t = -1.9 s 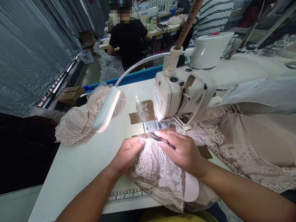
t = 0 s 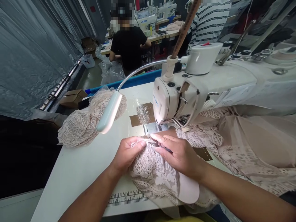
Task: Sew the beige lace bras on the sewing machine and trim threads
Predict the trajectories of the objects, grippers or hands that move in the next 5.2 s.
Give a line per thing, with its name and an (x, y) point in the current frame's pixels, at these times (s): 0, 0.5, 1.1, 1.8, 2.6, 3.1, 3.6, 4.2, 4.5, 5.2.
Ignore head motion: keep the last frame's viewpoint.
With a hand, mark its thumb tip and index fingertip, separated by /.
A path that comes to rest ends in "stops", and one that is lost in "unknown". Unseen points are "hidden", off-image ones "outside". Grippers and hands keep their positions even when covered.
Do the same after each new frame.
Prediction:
dark metal thread snips: (160, 146) (159, 145) (157, 145) (158, 150) (159, 145) (160, 141) (160, 147) (159, 146) (157, 145) (161, 134)
beige lace padded bra cup: (152, 171) (152, 170) (153, 172) (153, 178) (152, 183) (154, 181) (154, 181) (151, 172) (152, 173) (153, 181)
left hand: (147, 142)/(147, 146) (146, 143)/(147, 147) (147, 146)/(148, 151) (151, 151)/(148, 156) (152, 159)/(150, 162) (151, 153)/(149, 157) (152, 154)/(150, 158) (146, 144)/(147, 147) (147, 144)/(150, 149) (146, 157)/(147, 159)
right hand: (159, 147)/(151, 135) (158, 147)/(151, 135) (156, 149)/(149, 138) (158, 149)/(159, 155) (154, 151)/(161, 158) (155, 145)/(161, 153) (156, 148)/(166, 157) (159, 149)/(151, 140) (158, 148)/(151, 139) (159, 138)/(152, 134)

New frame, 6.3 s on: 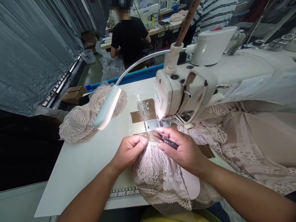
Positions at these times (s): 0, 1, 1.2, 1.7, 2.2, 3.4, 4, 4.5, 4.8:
dark metal thread snips: (166, 141) (159, 143) (159, 142) (163, 143) (161, 142) (170, 140) (167, 143) (166, 137) (159, 140)
beige lace padded bra cup: (154, 168) (151, 164) (151, 164) (152, 166) (151, 167) (150, 168) (150, 166) (148, 163) (145, 163)
left hand: (147, 140)/(143, 150) (145, 140)/(145, 147) (148, 143)/(146, 148) (147, 143)/(147, 147) (148, 145)/(149, 148) (156, 164)/(158, 150) (156, 149)/(152, 151) (155, 144)/(155, 148) (151, 143)/(153, 145)
right hand: (160, 144)/(156, 132) (160, 145)/(152, 133) (161, 144)/(152, 132) (160, 145)/(152, 134) (160, 146)/(153, 137) (163, 153)/(159, 147) (159, 146)/(162, 152) (163, 140)/(156, 137) (159, 143)/(152, 139)

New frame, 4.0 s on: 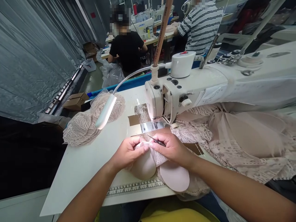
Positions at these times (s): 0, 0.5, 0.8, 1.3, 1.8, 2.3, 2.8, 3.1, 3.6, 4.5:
dark metal thread snips: (157, 141) (157, 136) (151, 139) (154, 143) (150, 137) (158, 139) (166, 139) (171, 140) (162, 140) (162, 140)
beige lace padded bra cup: (143, 162) (141, 158) (139, 160) (140, 162) (140, 160) (138, 158) (138, 154) (146, 147) (143, 138) (145, 136)
left hand: (148, 147)/(146, 150) (147, 142)/(148, 146) (144, 142)/(146, 144) (146, 144)/(145, 149) (143, 139)/(145, 144) (139, 144)/(144, 145) (149, 141)/(153, 141) (148, 135)/(151, 133) (152, 136)/(156, 132) (154, 134)/(153, 132)
right hand: (150, 144)/(154, 149) (153, 138)/(148, 136) (151, 142)/(146, 139) (150, 144)/(146, 145) (151, 141)/(148, 135) (153, 141)/(152, 139) unknown

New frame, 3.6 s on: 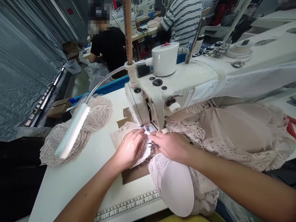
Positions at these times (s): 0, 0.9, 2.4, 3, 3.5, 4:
dark metal thread snips: (155, 145) (155, 144) (155, 145) (155, 146) (166, 139) (163, 156)
beige lace padded bra cup: (134, 145) (136, 143) (132, 139) (134, 138) (133, 139) (108, 173)
beige lace padded bra cup: (178, 186) (178, 186) (178, 186) (178, 186) (178, 186) (142, 191)
left hand: (144, 142)/(148, 137) (145, 140)/(145, 137) (142, 143)/(147, 136) (147, 147)/(151, 139) (136, 136)/(138, 126) (100, 163)/(99, 164)
right hand: (160, 145)/(150, 139) (162, 144)/(152, 137) (159, 143)/(149, 135) (159, 142)/(153, 140) (162, 146)/(163, 144) (148, 162)/(151, 163)

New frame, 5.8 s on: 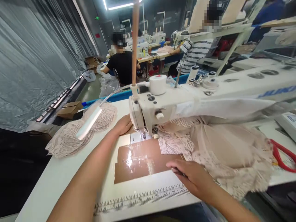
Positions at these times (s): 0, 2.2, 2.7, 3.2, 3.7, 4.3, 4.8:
dark metal thread snips: (179, 171) hidden hidden (175, 177) (127, 179) (169, 154) (177, 160)
beige lace padded bra cup: hidden hidden hidden (108, 202) outside outside (167, 215)
beige lace padded bra cup: hidden hidden hidden (76, 187) (96, 175) (96, 175) (106, 176)

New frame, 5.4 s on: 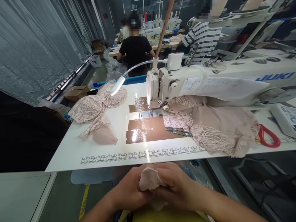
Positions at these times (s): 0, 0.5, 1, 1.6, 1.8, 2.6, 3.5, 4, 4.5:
beige lace padded bra cup: (151, 183) (161, 187) (155, 172) (155, 143) (148, 138) (145, 147) (145, 148) (146, 147) (134, 109)
left hand: (157, 197)/(161, 177) (149, 215)/(154, 167) (147, 172)/(153, 169) (125, 135)/(145, 136) (150, 149)/(150, 136) (142, 149)/(143, 149) (143, 137)/(144, 143) (146, 134)/(145, 140) (139, 115)/(138, 120)
right hand: (156, 191)/(156, 196) (159, 189)/(161, 188) (160, 161)/(154, 144) (162, 135)/(164, 141) (155, 133)/(159, 140) (147, 136)/(150, 141) (147, 136)/(147, 137) (147, 134)/(151, 138) (166, 119)/(164, 122)

